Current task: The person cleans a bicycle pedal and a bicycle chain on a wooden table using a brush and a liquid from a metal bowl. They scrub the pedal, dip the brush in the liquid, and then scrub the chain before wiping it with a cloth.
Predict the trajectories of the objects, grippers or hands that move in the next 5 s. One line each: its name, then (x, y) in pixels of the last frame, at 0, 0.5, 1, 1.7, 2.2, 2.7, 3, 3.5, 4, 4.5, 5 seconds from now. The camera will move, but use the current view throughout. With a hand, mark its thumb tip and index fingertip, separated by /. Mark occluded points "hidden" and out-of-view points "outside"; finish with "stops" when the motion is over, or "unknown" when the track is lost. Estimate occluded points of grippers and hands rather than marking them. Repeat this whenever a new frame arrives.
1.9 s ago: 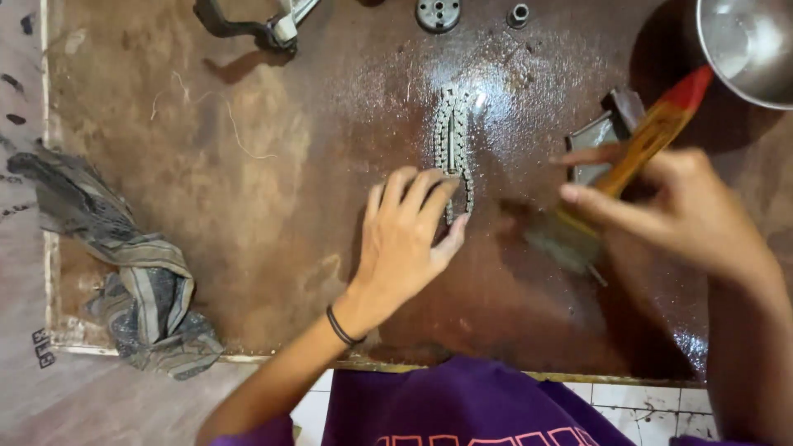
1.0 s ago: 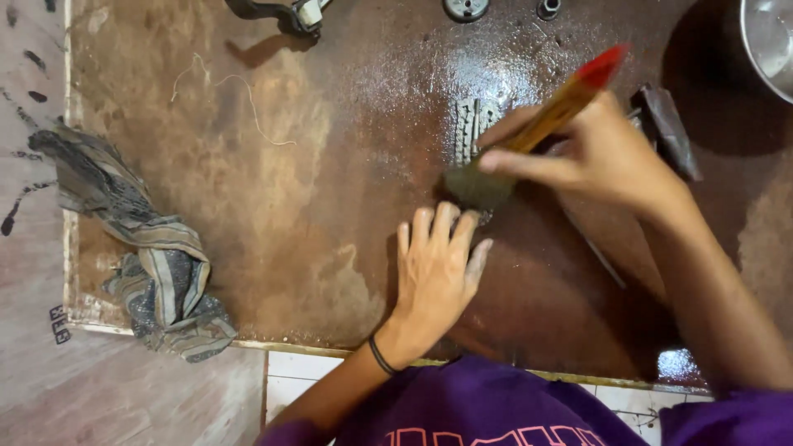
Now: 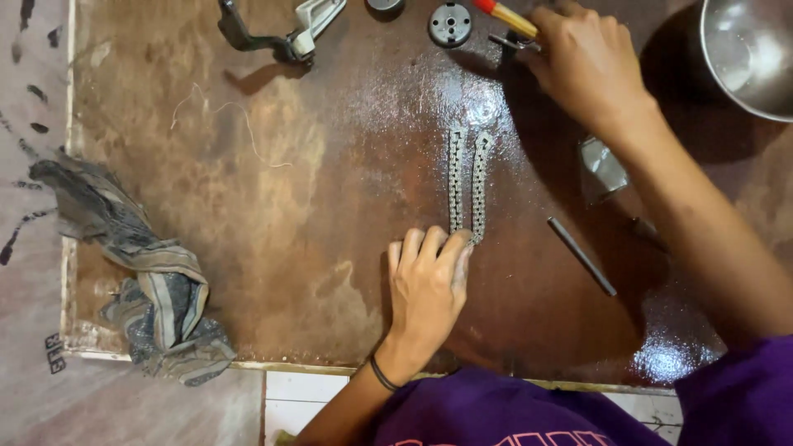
paintbrush with red-tipped yellow handle: (527, 28) (514, 96) (501, 166) (533, 148) (518, 168) (505, 128) (502, 115) (511, 128) (507, 108) (493, 166) (520, 104)
metal chain loop: (468, 183) (467, 178) (468, 186) (470, 189) (470, 178) (469, 199) (468, 195) (457, 167) (466, 190) (459, 175) (464, 187)
short silver metal pin: (506, 42) (493, 119) (481, 197) (471, 205) stops
left hand: (470, 248)/(471, 232) (468, 255)/(469, 234) (475, 249)/(470, 225) (475, 255)/(469, 238) (464, 261)/(471, 241) (464, 262)/(473, 240) (463, 260)/(471, 242) (469, 256)/(470, 244) (463, 264)/(471, 241) stops
right hand: (534, 52)/(553, 29) (520, 64)/(526, 51) (477, 202)/(481, 172) (503, 164)/(488, 161) (508, 210)/(498, 185) (498, 164)/(490, 141) (495, 157)/(484, 136) (491, 162)/(480, 142) (496, 161)/(494, 144) (482, 177)/(474, 155) (506, 158)/(500, 136)

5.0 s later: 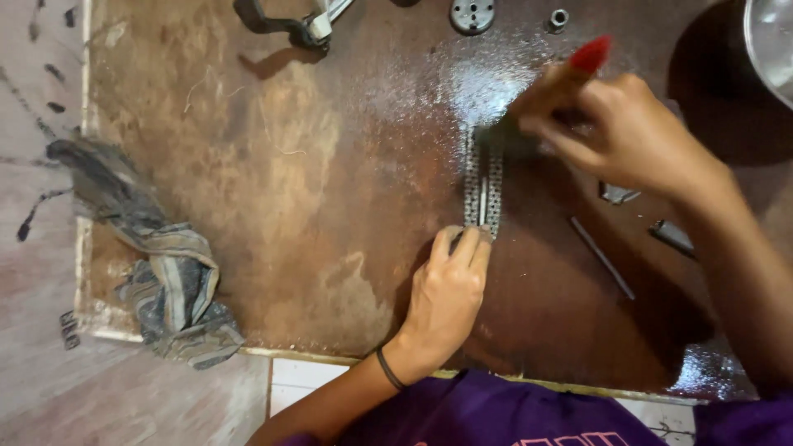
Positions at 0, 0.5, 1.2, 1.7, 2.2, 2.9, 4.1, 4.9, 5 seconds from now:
paintbrush with red-tipped yellow handle: (545, 99) (528, 80) (707, 89) (744, 111) (749, 110) (625, 120) (716, 111) (630, 186) (626, 206)
metal chain loop: (482, 183) (484, 183) (481, 216) (477, 217) (470, 189) (555, 119) (559, 69) (498, 140) (501, 143)
left hand: (475, 261)/(483, 237) (475, 258)/(484, 234) (486, 121)/(494, 114) (486, 124)/(498, 93) (494, 101)/(528, 74) (608, 91)/(619, 40) unknown
right hand: (528, 154)/(521, 132) (522, 120)/(527, 88) (678, 98)/(664, 98) (711, 124)/(696, 121) (716, 129)/(699, 123) (578, 130)/(585, 100) (648, 123)/(649, 115) (612, 214)/(619, 187) (604, 233)/(608, 208)

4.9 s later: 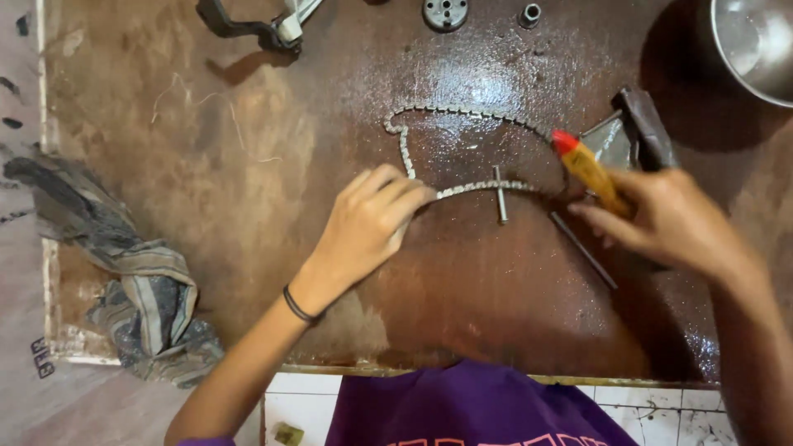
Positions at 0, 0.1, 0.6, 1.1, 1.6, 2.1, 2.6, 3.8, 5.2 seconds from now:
paintbrush with red-tipped yellow handle: (603, 190) (601, 209) (560, 238) (548, 177) (565, 152) (566, 90) (574, 164) (530, 81) (527, 125)
metal chain loop: (471, 151) (474, 154) (475, 192) (476, 163) (482, 155) (483, 155) (487, 193) (481, 161) (471, 140)
left hand: (411, 208)/(428, 192) (411, 215)/(431, 197) (416, 194)/(411, 167) (459, 76)/(463, 64) (460, 151)/(472, 124) (493, 227)/(483, 190) (495, 255)/(487, 237) (482, 222)/(478, 204) (510, 263)/(482, 207)
right hand: (588, 218)/(594, 191) (582, 237)/(584, 212) (544, 266)/(551, 225) (527, 201)/(535, 172) (537, 175)/(551, 152) (542, 106)/(561, 93) (548, 190)/(567, 167) (507, 103)/(526, 85) (511, 147)/(492, 126)

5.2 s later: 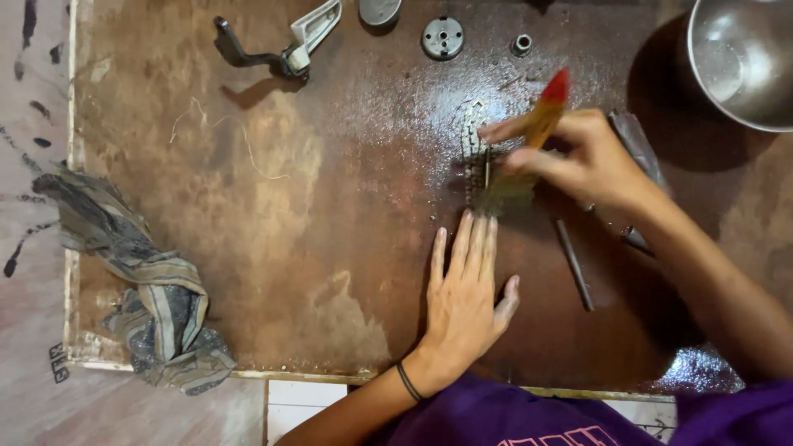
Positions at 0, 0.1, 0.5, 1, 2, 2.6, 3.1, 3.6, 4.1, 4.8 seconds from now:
paintbrush with red-tipped yellow handle: (529, 146) (540, 142) (516, 130) (507, 134) (526, 106) (528, 76) (521, 161) (529, 148) (519, 111) (511, 133)
metal chain loop: (475, 159) (476, 159) (482, 186) (487, 208) (482, 186) (485, 170) (486, 160) (483, 165) (489, 177) (486, 186)
left hand: (513, 280)/(485, 224) (512, 279)/(486, 221) (518, 289)/(497, 226) (518, 293)/(495, 232) stops
right hand: (513, 168)/(495, 147) (525, 172)/(510, 151) (507, 163)/(496, 148) (503, 160)/(494, 146) (509, 144)/(495, 131) (512, 138)/(498, 126) (519, 172)/(500, 154) (520, 168)/(507, 154) (510, 166)/(491, 153) (500, 175)/(485, 163)

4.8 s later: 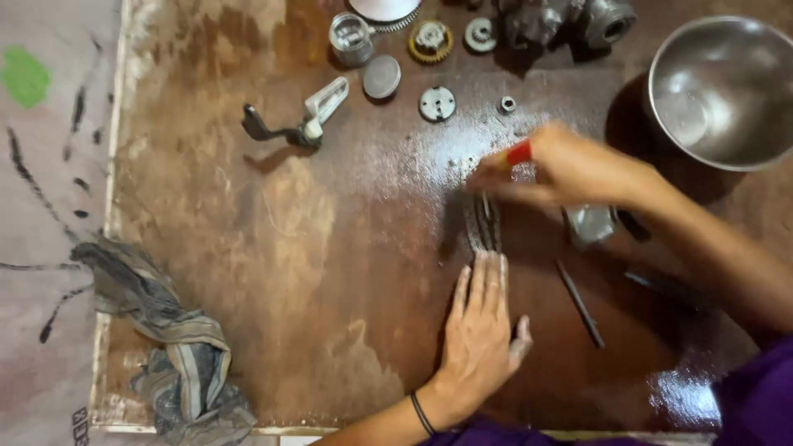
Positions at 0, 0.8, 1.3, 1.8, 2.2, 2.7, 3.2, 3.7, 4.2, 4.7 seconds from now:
paintbrush with red-tipped yellow handle: (498, 167) (656, 116) (740, 88) (754, 44) (515, 163) (514, 189) (509, 129) (512, 199) (500, 158) (506, 147)
metal chain loop: (482, 217) (478, 200) (486, 202) (485, 200) (483, 213) (473, 195) (478, 204) (474, 201) (484, 230) (481, 231)

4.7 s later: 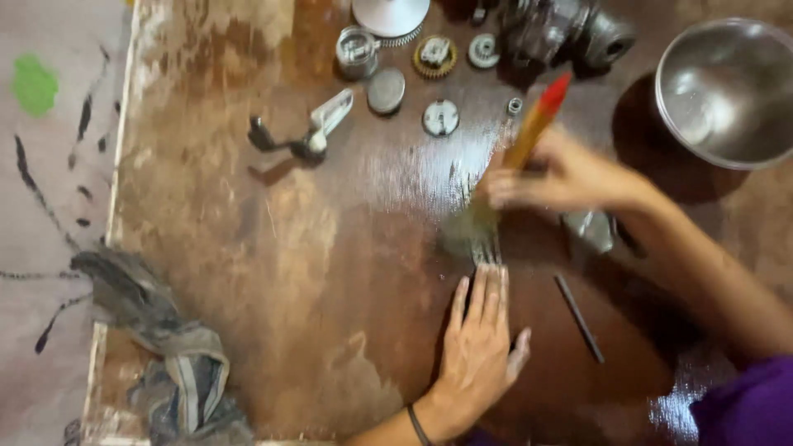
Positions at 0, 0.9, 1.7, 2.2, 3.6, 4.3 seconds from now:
paintbrush with red-tipped yellow handle: (511, 164) (502, 160) (535, 148) (520, 209) (628, 101) (770, 107)
metal chain loop: (484, 245) (486, 233) (484, 222) (471, 214) (483, 221) (492, 223)
left hand: (530, 334)/(502, 275) (527, 334)/(500, 275) (528, 332)/(501, 273) (529, 331)/(501, 273) (527, 330)/(501, 270) (509, 316)/(508, 265)
right hand: (499, 191)/(486, 181) (492, 184)/(489, 179) (515, 184)/(505, 173) (513, 223)/(500, 214) (597, 114)/(599, 96) outside

